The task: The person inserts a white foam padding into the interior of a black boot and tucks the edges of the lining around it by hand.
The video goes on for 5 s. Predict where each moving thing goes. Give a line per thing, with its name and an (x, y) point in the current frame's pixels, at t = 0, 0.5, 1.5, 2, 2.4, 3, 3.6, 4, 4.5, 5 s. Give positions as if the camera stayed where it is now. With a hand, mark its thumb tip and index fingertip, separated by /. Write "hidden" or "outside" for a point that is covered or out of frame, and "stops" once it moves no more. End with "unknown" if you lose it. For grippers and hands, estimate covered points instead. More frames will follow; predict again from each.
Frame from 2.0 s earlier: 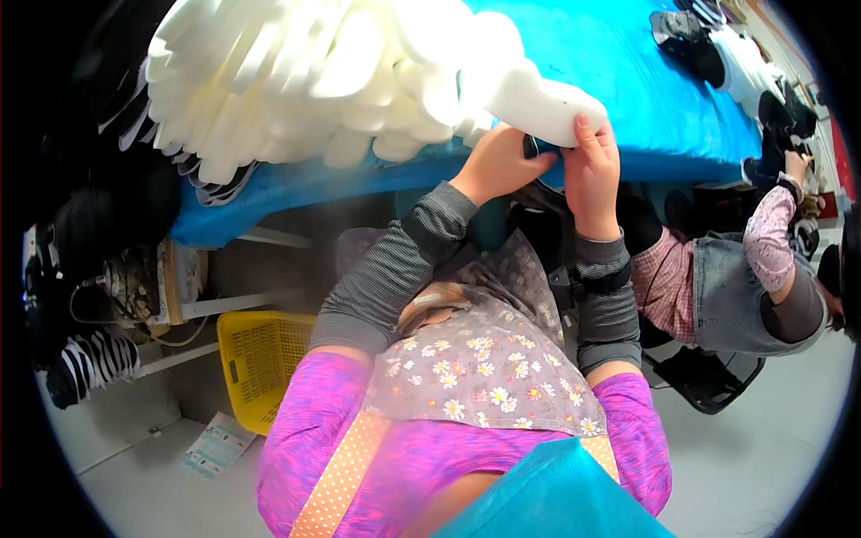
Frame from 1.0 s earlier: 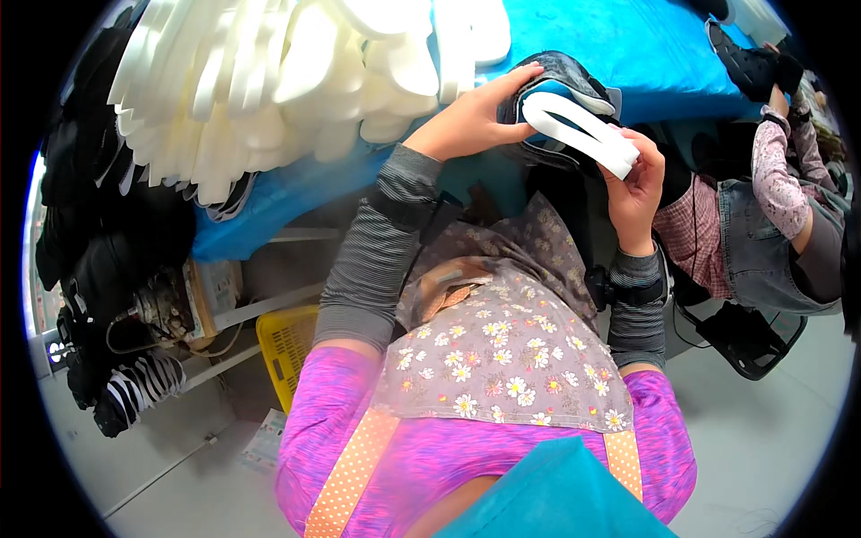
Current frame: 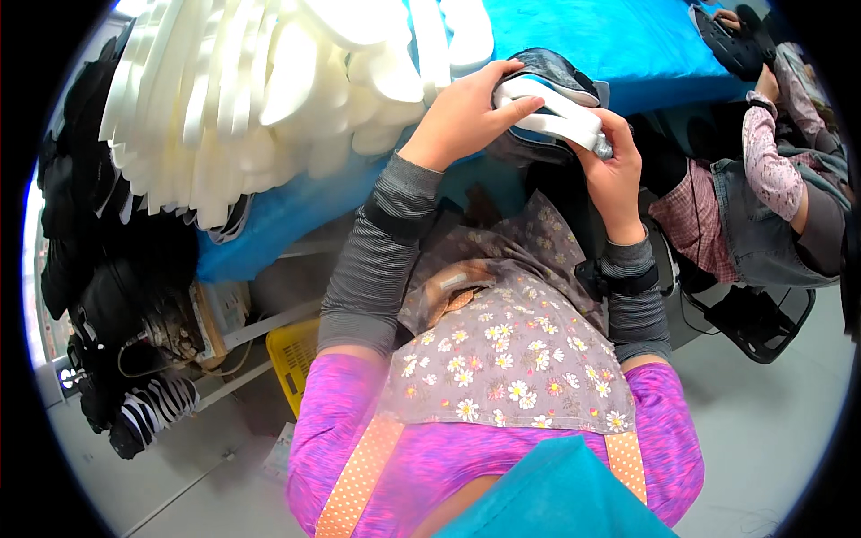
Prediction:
black boot upper: (554, 87) (561, 97) (563, 95) (569, 100) (573, 99) (578, 102) (555, 113) (537, 113) stops
white foam padding: (549, 113) (539, 112) (537, 109) (546, 118) (551, 113) (551, 111) (536, 65) (522, 60) stops
left hand: (537, 112)/(522, 65) (517, 88)/(519, 63) (530, 81)/(558, 58) (546, 94)/(569, 85) (569, 107)/(576, 86) (581, 98)/(575, 83) (519, 82)/(533, 49) (480, 89)/(500, 63) (477, 91)/(494, 75) (502, 113)/(509, 76)
right hand: (572, 137)/(585, 113) (563, 136)/(564, 113) (555, 128)/(568, 114) (555, 138)/(559, 125) (552, 136)/(560, 126) (548, 136)/(562, 128) (551, 87)/(554, 68) (549, 68)/(546, 50) (544, 91)/(537, 76) (538, 85)/(533, 69)

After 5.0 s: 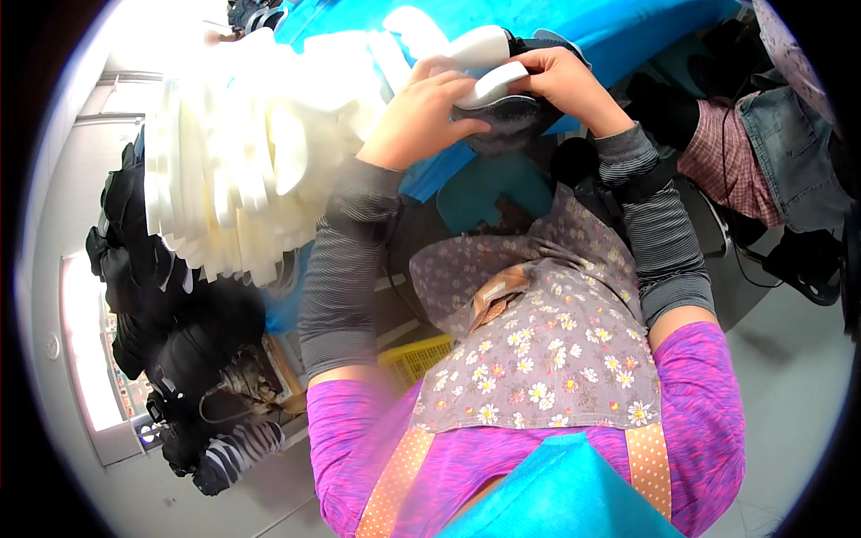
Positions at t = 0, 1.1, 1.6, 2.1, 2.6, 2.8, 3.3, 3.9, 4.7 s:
black boot upper: (519, 113) (528, 114) (530, 113) (530, 112) (545, 99) (543, 101) (543, 86) (547, 94) (599, 202)
white foam padding: (484, 70) (478, 67) (480, 69) (480, 70) (489, 69) (487, 66) (462, 69) (443, 78) (540, 140)
left hand: (480, 124)/(474, 87) (507, 112)/(500, 70) (512, 114)/(504, 83) (512, 116)/(501, 81) (529, 134)/(514, 108) (524, 129)/(512, 102) (505, 126)/(499, 84) (498, 134)/(485, 123) (568, 244)/(553, 203)
right hand: (507, 85)/(498, 70) (512, 97)/(505, 88) (524, 100)/(512, 95) (527, 97)/(515, 92) (553, 70)/(537, 67) (548, 66)/(535, 66) (611, 74)/(610, 66) (620, 71)/(595, 69) (623, 146)/(616, 159)

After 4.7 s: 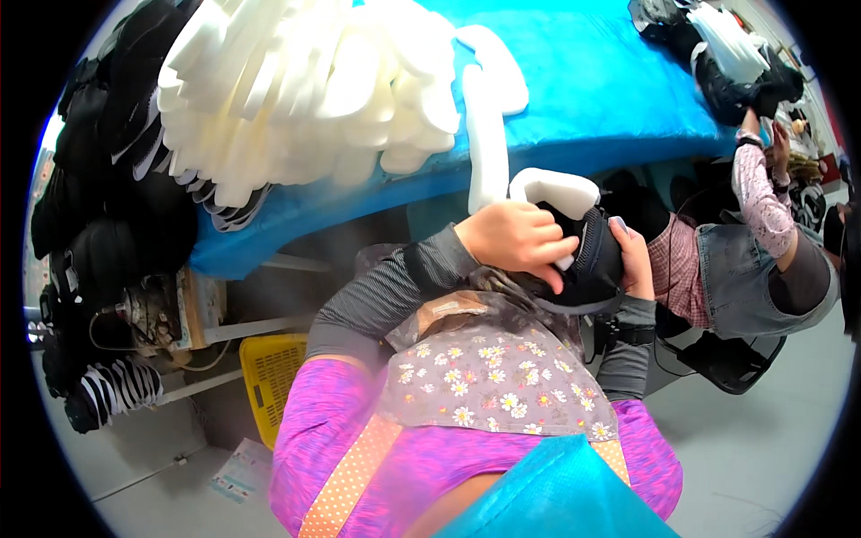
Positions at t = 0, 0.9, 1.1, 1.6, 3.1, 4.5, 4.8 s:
black boot upper: (581, 258) (639, 258) (632, 252) (609, 211) (537, 269) (538, 250) (539, 213)
white foam padding: (554, 191) (661, 257) (664, 244) (572, 143) (622, 238) hidden hidden
white foam padding: (487, 141) (494, 38) (472, 46) (508, 80) stops
left hand: (560, 281)/(562, 244) (511, 94)/(515, 64) (494, 91)/(484, 64) (554, 163)/(553, 157) (510, 211)/(470, 222) (470, 191)/(492, 231) (444, 212)/(444, 225)
right hand: (609, 223)/(596, 230) (723, 276)/(700, 250) (717, 258)/(676, 231) (685, 219)/(665, 224) (638, 268)/(661, 248) (665, 258)/(669, 253) (678, 233)/(671, 235)

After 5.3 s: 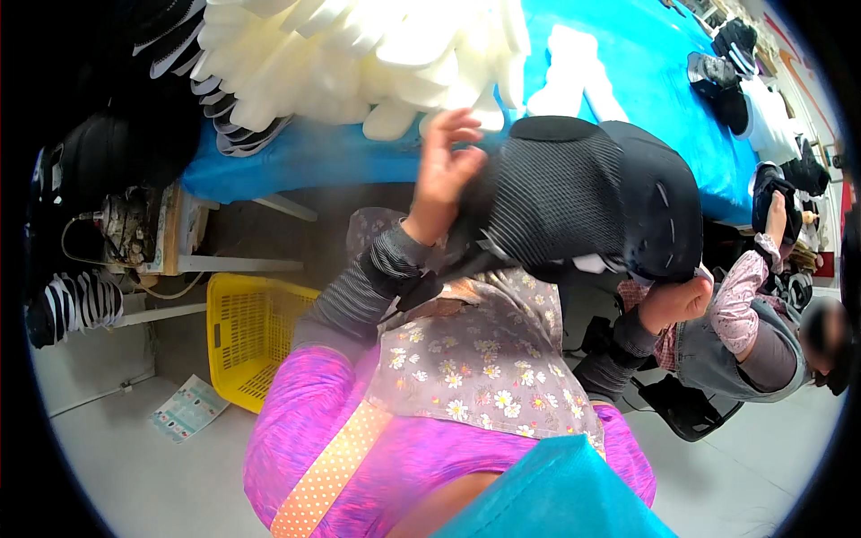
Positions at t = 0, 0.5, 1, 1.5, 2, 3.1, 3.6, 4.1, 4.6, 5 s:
black boot upper: (579, 202) (574, 307) (599, 293) (626, 300) (602, 281) (585, 262) (560, 255) (579, 258) (556, 269) (549, 262)
white foam padding: hidden (570, 321) (614, 239) (638, 246) (618, 224) (618, 248) (585, 238) (597, 265) (551, 245) (544, 238)
left hand: (473, 150)/(475, 114) (520, 229)/(507, 229) (507, 217)/(475, 241) (519, 228)/(531, 234) (517, 228)/(501, 237) (498, 232)/(479, 256) (537, 214)/(531, 190) (572, 222)/(570, 209) (553, 276)/(564, 252) (519, 264)/(546, 257)
right hand: (705, 286)/(687, 261) (699, 276)/(678, 262) (688, 261)/(675, 256) (690, 254)/(676, 247) (684, 236)/(670, 229) (617, 291)/(598, 283) (599, 282)/(585, 283) (605, 274)/(597, 278) (593, 271)/(597, 269) (565, 274)/(565, 270)

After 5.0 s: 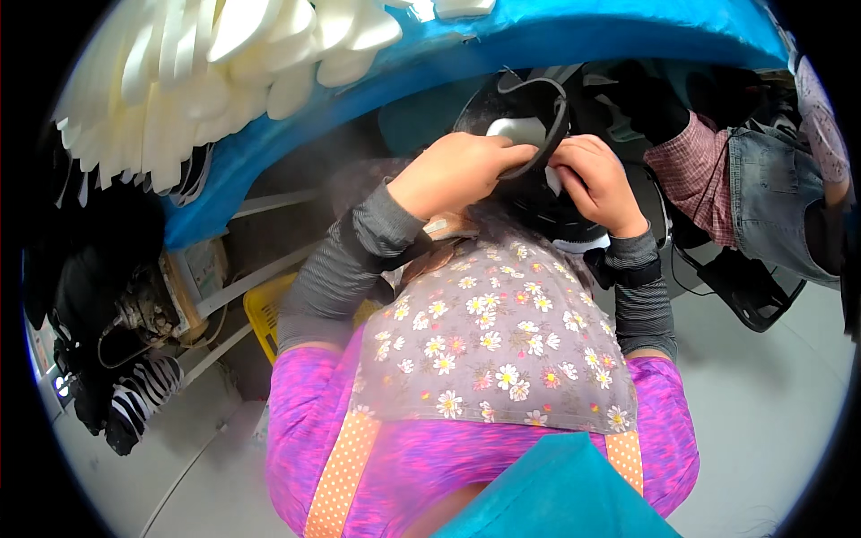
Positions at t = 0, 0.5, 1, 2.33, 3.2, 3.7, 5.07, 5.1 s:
black boot upper: (535, 161) (561, 158) (586, 145) (491, 177) (402, 147) (408, 152) (423, 163) (423, 163)
white foam padding: (518, 134) (525, 154) (532, 147) (421, 184) (357, 152) (369, 152) hidden hidden
left hand: (499, 175)/(530, 156) (529, 222)/(578, 208) (461, 202)/(473, 186) (441, 280)/(454, 256) (399, 213)/(393, 190) (427, 176)/(414, 154) (428, 149)/(433, 137) (429, 149)/(435, 138)
right hand: (561, 169)/(559, 164) (547, 233)/(553, 166) (584, 224)/(576, 196) (509, 205)/(490, 182) (456, 181)/(434, 154) (456, 162)/(446, 145) (438, 139)/(440, 149) (438, 138)/(440, 149)

